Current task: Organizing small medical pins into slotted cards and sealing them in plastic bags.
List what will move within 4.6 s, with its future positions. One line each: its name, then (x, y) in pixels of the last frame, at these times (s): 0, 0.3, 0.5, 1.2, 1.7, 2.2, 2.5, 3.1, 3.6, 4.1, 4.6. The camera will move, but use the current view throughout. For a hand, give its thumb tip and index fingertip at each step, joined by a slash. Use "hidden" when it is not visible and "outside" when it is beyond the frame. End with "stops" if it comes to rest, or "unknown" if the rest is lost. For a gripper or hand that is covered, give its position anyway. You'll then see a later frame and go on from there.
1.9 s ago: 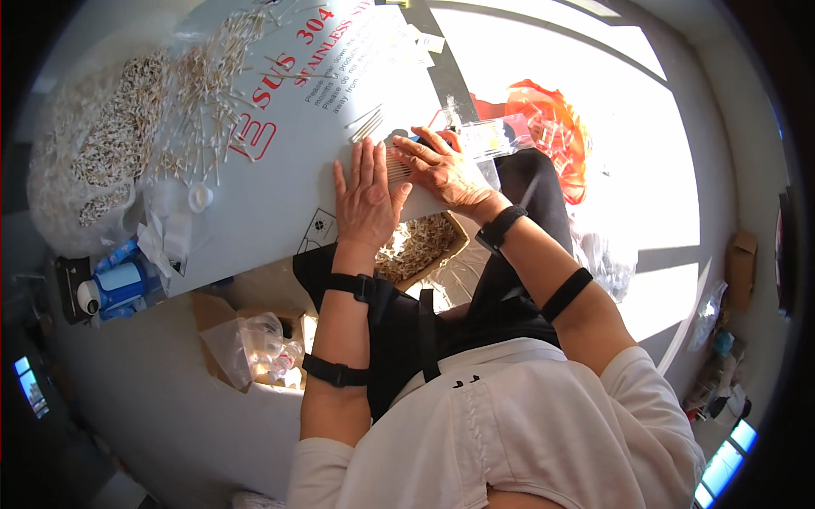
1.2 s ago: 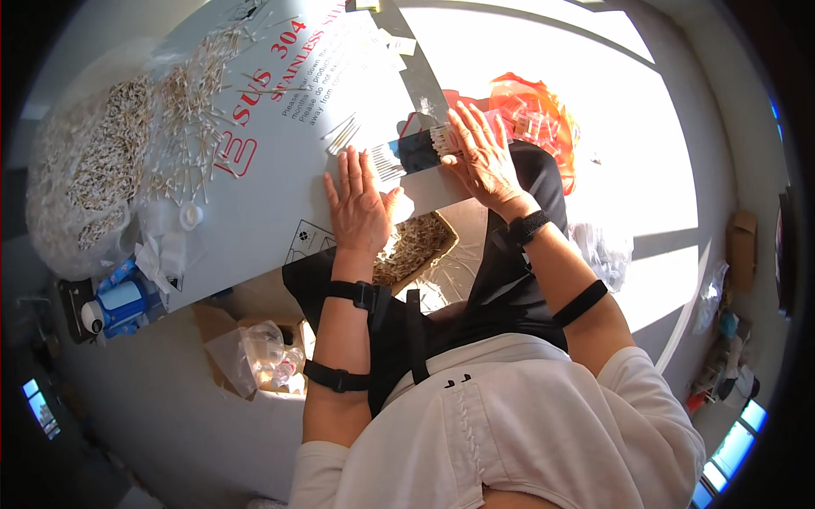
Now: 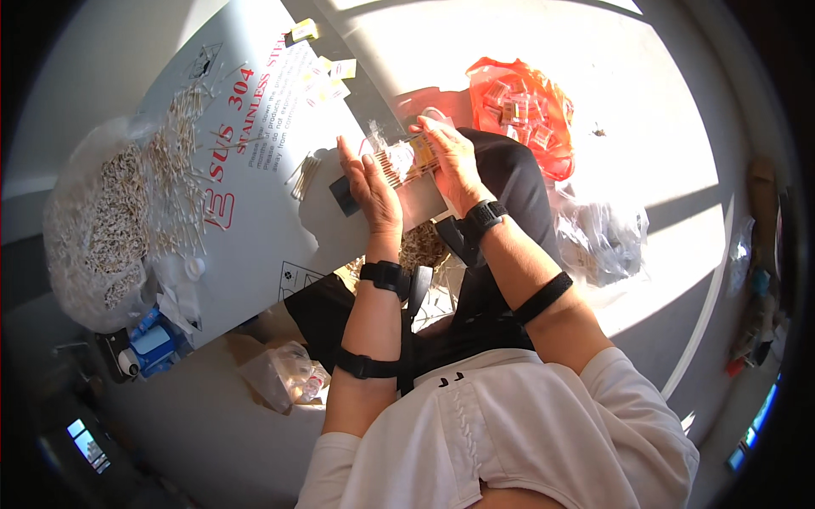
row of cotton swabs: (388, 167) (408, 159) (410, 159) hidden hidden hidden hidden hidden hidden hidden hidden
row of cotton swabs: (303, 177) (303, 177) (303, 177) (320, 160) (321, 193) (322, 194) (318, 195) (316, 200) (316, 199) (317, 199) (318, 207)
few loose cotton swabs: hidden hidden hidden hidden hidden hidden (273, 182) (287, 197) (287, 197) (287, 197) (296, 189)
single cotton swab: hidden hidden hidden hidden hidden hidden hidden (263, 190) (287, 177) (280, 179) (280, 179)
left hand: (365, 153)/(339, 135) (379, 147)/(356, 131) (380, 145)/(361, 128) (330, 173)/(303, 150) (248, 219)/(229, 204) (225, 212)/(221, 211) (276, 189)/(273, 185) (254, 202)/(244, 197) (261, 177)/(255, 181) (332, 239)/(325, 235) (298, 199)/(291, 197)
right hand: (428, 124)/(420, 117) (427, 127)/(414, 124) (427, 126)/(414, 123) (351, 180)/(336, 151) (354, 202)/(334, 175) (353, 206)/(334, 179) (351, 206)/(333, 181) (348, 210)/(331, 187) (347, 211)/(332, 187) (346, 205)/(329, 184) (343, 205)/(334, 197)

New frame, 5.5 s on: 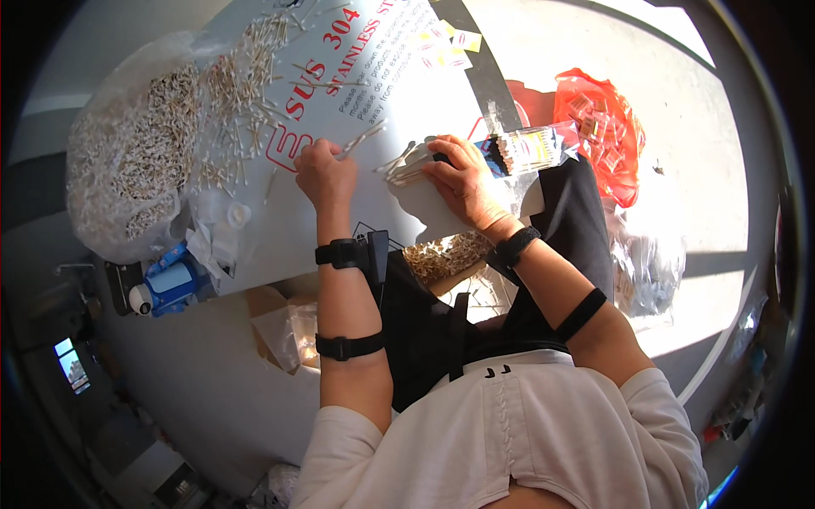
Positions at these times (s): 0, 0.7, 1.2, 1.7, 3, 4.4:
row of cotton swabs: (410, 169) (412, 167) (410, 169) (410, 168) (426, 162) (430, 171)
left hand: (341, 158)/(336, 150) (390, 149)/(382, 140) (384, 155)/(380, 154) (371, 153)/(364, 134) (390, 150)/(367, 128) (294, 112)/(296, 99)
right hand: (436, 179)/(428, 170) (435, 182)/(426, 172) (433, 180)/(427, 171) (450, 152)/(444, 129) (449, 122)/(440, 103) (457, 151)/(458, 130)

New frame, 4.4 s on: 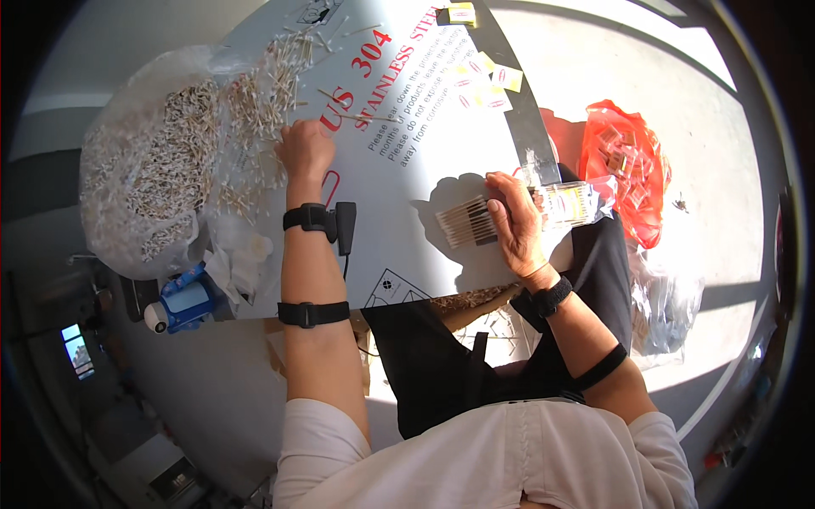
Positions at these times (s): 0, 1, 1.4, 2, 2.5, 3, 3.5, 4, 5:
single cotton swab: hidden hidden (419, 140) (437, 206) (437, 206) (437, 206) (437, 206) (437, 206) hidden
few loose cotton swabs: hidden hidden hidden hidden (365, 153) (407, 162) (407, 162) (407, 162) (443, 180)
left hand: (318, 139)/(320, 125) (352, 109)/(348, 103) (414, 141)/(410, 138) (277, 169)/(272, 169) (364, 149)/(359, 152) (373, 144)/(368, 144) (382, 162)/(375, 164) (352, 168)/(346, 172) (434, 181)/(439, 174)

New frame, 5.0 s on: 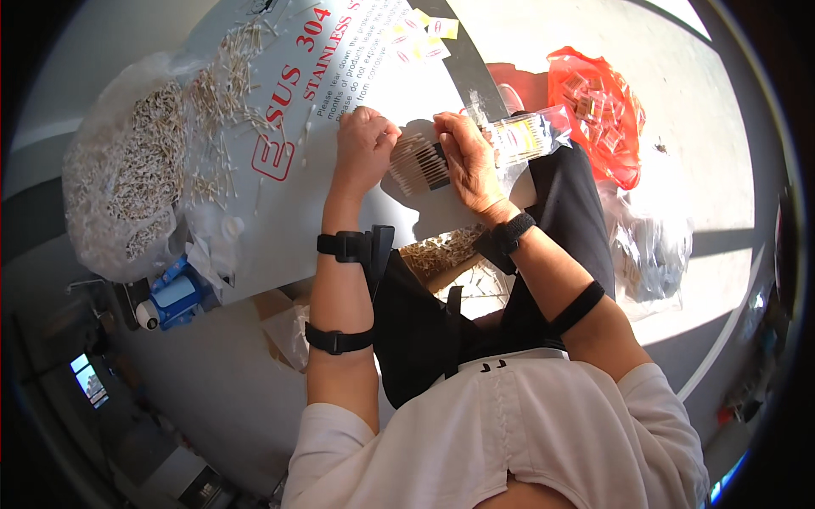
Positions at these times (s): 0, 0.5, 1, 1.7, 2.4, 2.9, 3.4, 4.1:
row of cotton swabs: (416, 164) (415, 164) (418, 165) (426, 162) (429, 165) (430, 165) (431, 167) (436, 165)
left hand: (389, 137)/(393, 130) (372, 134)/(368, 113) (364, 142)/(360, 121) (379, 156)/(353, 132) (398, 193)/(368, 165) (404, 142)/(406, 140) (402, 139)/(401, 138) (436, 239)/(434, 241)
right hand: (445, 135)/(437, 121) (426, 121)/(421, 100) (443, 120)/(433, 104) (451, 116)/(440, 99) (466, 146)/(463, 134) (452, 172)/(449, 163) (453, 168)/(451, 161) (462, 157)/(456, 148)

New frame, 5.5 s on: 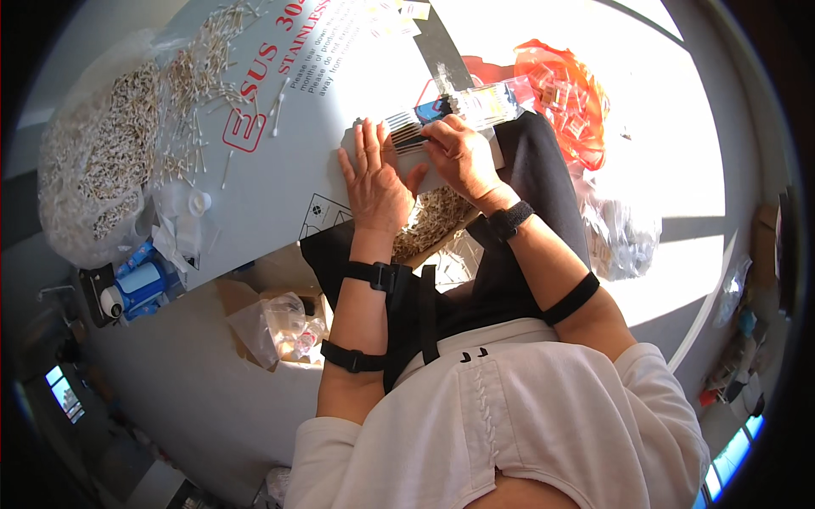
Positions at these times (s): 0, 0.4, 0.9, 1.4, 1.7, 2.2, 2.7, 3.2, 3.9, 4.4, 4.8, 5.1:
row of cotton swabs: (404, 134) (403, 133) (405, 133) (404, 133) (404, 132) (404, 133) (405, 134) (407, 135) (405, 131) (441, 119) (451, 117) (440, 115)
right hand: (427, 145)/(425, 138) (425, 146)/(422, 136) (423, 139)/(415, 121) (423, 137)/(416, 124) (418, 129)/(411, 116) (411, 114)/(406, 109) (395, 99)/(394, 97) (430, 156)/(406, 119) (428, 147)/(409, 113) (468, 126)/(478, 83) (476, 114)/(482, 79) (487, 99)/(505, 69)

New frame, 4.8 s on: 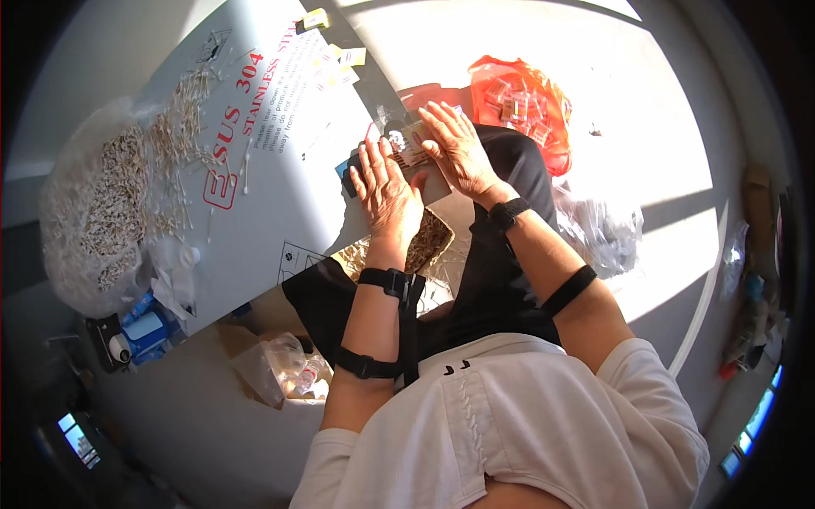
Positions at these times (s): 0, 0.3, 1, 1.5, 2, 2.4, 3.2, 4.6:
row of cotton swabs: (401, 153) (390, 153) (388, 154) (388, 152) (387, 154) (412, 143) (412, 143) (424, 140)
left hand: (418, 174)/(380, 140) (396, 178)/(387, 164) (378, 182)/(376, 177) (394, 174)/(387, 166) (355, 139)/(342, 123) (385, 124)/(372, 112) (387, 154)/(379, 147) (373, 121)/(369, 112)
right hand: (421, 147)/(424, 110) (431, 129)/(446, 96) (419, 134)/(435, 102) (417, 137)/(430, 104) (427, 118)/(427, 110) (428, 120)/(425, 114) (425, 123)/(417, 113) (436, 116)/(430, 110)

